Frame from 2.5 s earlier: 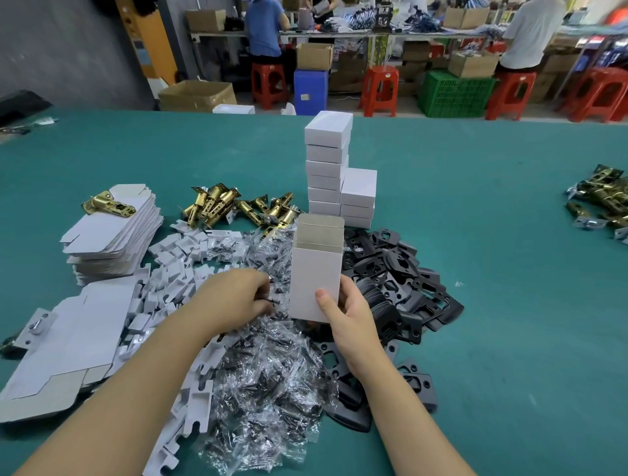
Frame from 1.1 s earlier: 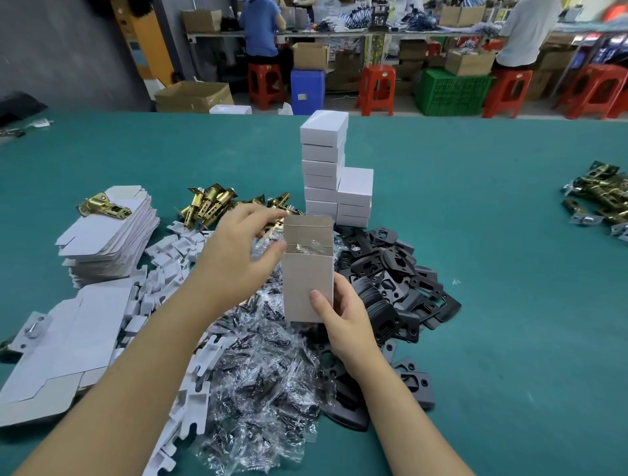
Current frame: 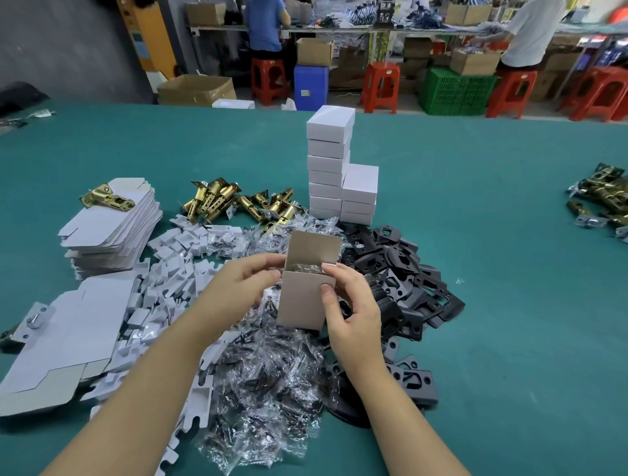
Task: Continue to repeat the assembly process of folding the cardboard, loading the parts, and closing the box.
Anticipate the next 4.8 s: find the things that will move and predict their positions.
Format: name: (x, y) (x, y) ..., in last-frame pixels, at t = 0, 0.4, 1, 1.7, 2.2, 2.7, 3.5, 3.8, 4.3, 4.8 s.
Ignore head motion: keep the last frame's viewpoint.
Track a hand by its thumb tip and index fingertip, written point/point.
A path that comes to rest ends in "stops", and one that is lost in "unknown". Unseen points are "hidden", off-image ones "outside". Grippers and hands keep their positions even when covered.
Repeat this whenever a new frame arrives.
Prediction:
white cardboard box: (306, 292) (305, 295) (307, 295) (307, 296) (307, 299) (307, 301) (307, 299) (306, 298) (304, 263) (376, 175)
left hand: (276, 269)/(295, 258) (296, 261)/(301, 260) (293, 264)/(308, 259) (302, 280)/(315, 255) (308, 279)/(320, 260) (308, 280)/(318, 264) (302, 287)/(315, 265) (300, 294)/(304, 272) (278, 272)/(301, 257) (283, 251)/(281, 235)
right hand: (326, 287)/(322, 266) (325, 287)/(320, 268) (334, 281)/(336, 265) (332, 280)/(331, 258) (335, 279)/(330, 262) (337, 279)/(330, 265) (329, 286)/(323, 269) (333, 280)/(326, 269) (331, 257)/(313, 277) (392, 183)/(392, 183)

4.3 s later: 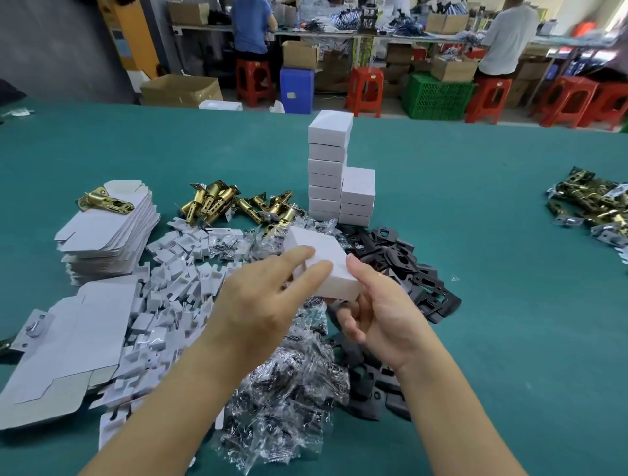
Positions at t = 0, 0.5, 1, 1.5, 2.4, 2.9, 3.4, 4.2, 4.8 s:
white cardboard box: (324, 263) (381, 179) (359, 173) stops
white cardboard box: (71, 342) (71, 342) (71, 342) (71, 342) (71, 342) (102, 340) (103, 348) (293, 297) (314, 311)
left hand: (293, 273)/(316, 257) (289, 253)/(285, 237) (288, 252)/(290, 247) (288, 254)/(292, 248) (260, 226)/(271, 225) (121, 283)/(117, 280) (118, 301)/(115, 307) (257, 250)/(258, 210) (312, 281)/(302, 250)
right hand: (343, 257)/(323, 277) (392, 186)/(391, 185) (377, 173)/(369, 182) (381, 170)/(391, 167) (281, 347)/(280, 336) (280, 345)/(279, 328) (283, 344)/(282, 325) (312, 263)/(288, 275) (329, 270)/(293, 281)

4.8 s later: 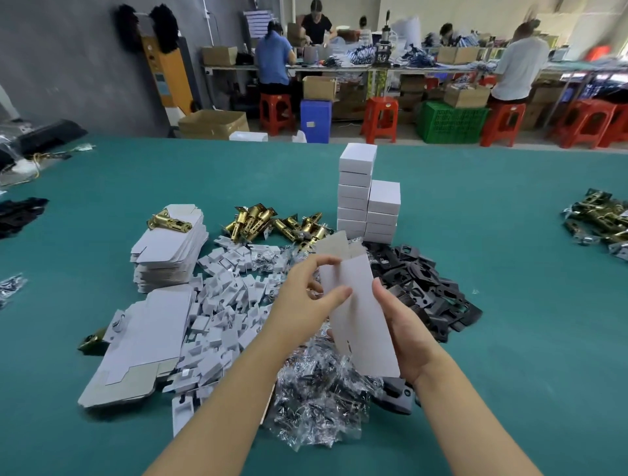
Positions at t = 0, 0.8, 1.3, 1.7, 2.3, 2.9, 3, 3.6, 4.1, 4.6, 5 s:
white cardboard box: (357, 307) (353, 319) (362, 322) (363, 323) (355, 313) (347, 320) (346, 321) (350, 345) (350, 351) (349, 355) (361, 353)
left hand: (351, 286)/(343, 259) (361, 290)/(335, 279) (364, 291)/(343, 286) (371, 300)/(353, 275) (340, 291)/(349, 287) (342, 301)/(336, 291) (342, 301)/(334, 285) (332, 301)/(336, 295) (333, 303)/(330, 282) (337, 302)/(341, 299) (337, 300)/(347, 288)
right hand: (368, 275)/(334, 286) (347, 294)/(321, 293) (360, 296)/(326, 292) (361, 301)/(333, 288) (365, 293)/(355, 281) (367, 297)/(364, 269) (366, 299)/(360, 278) (367, 301)/(355, 292) (363, 300)/(363, 279) (357, 307)/(356, 307) (351, 309)/(349, 291)

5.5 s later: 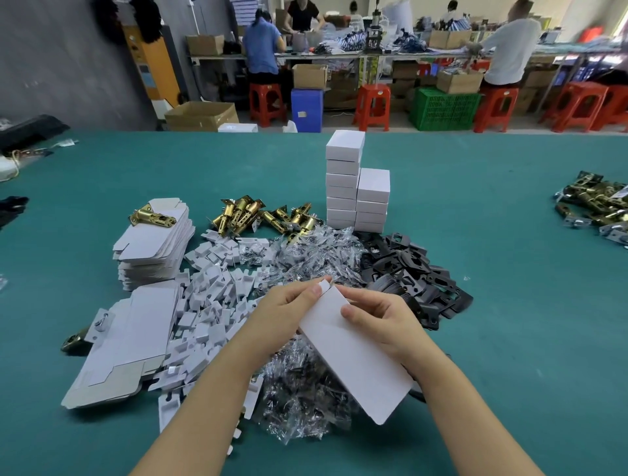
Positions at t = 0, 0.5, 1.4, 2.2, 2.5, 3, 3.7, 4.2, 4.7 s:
white cardboard box: (353, 345) (358, 351) (368, 343) (364, 342) (370, 328) (344, 267) (356, 258) (352, 261) (346, 261)
brass door latch: hidden hidden hidden hidden hidden hidden (231, 210) (231, 210) (278, 173)
left hand: (319, 283)/(335, 277) (323, 282)/(345, 269) (322, 286)/(345, 281) (335, 301)/(346, 277) (319, 314)/(349, 285) (339, 287)/(338, 280) (236, 228)/(226, 220) (229, 222)/(226, 222) (254, 169)/(256, 160)
right hand: (338, 305)/(331, 284) (343, 306)/(331, 288) (358, 297)/(347, 280) (355, 294)/(346, 277) (364, 290)/(356, 284) (350, 284)/(345, 270) (358, 273)/(356, 269) (351, 279)/(354, 267) (352, 282)/(353, 265)

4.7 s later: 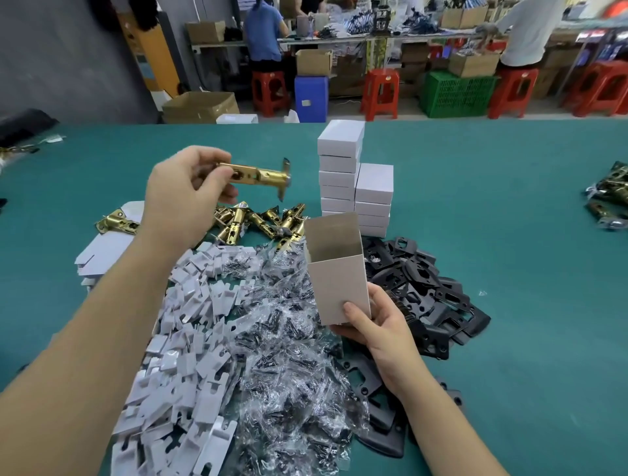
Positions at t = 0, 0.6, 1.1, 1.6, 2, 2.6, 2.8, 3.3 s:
white cardboard box: (338, 280) (338, 281) (338, 284) (339, 284) (332, 286) (326, 290) stops
brass door latch: (253, 176) (324, 231) (319, 250) hidden hidden hidden hidden hidden
white plastic bracket: hidden hidden hidden hidden hidden (222, 302) (224, 304) (289, 248)
left hand: (222, 171)/(225, 160) (292, 207)/(307, 193) (329, 237)/(339, 229) (314, 246)/(322, 254) (236, 265)/(232, 276) (199, 302)/(227, 289) (218, 296)/(224, 295) (276, 253)/(266, 258)

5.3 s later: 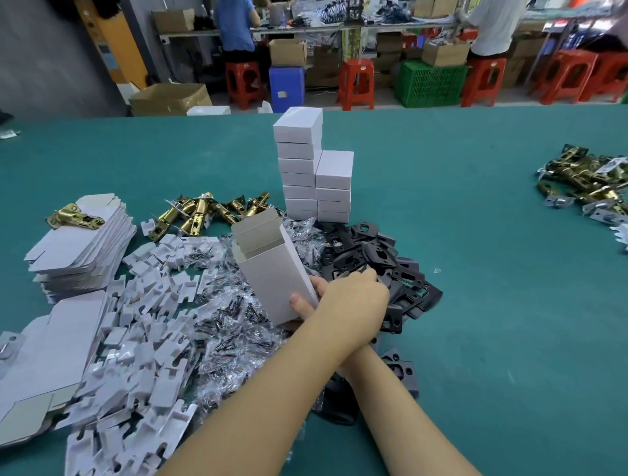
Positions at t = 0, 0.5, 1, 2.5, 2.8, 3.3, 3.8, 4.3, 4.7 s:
white cardboard box: hidden hidden (300, 283) (294, 270) (294, 265) (297, 263) (296, 267) (296, 269) (300, 271)
small clear bag of screws: hidden hidden hidden hidden hidden (239, 293) (237, 294) (247, 215) hidden

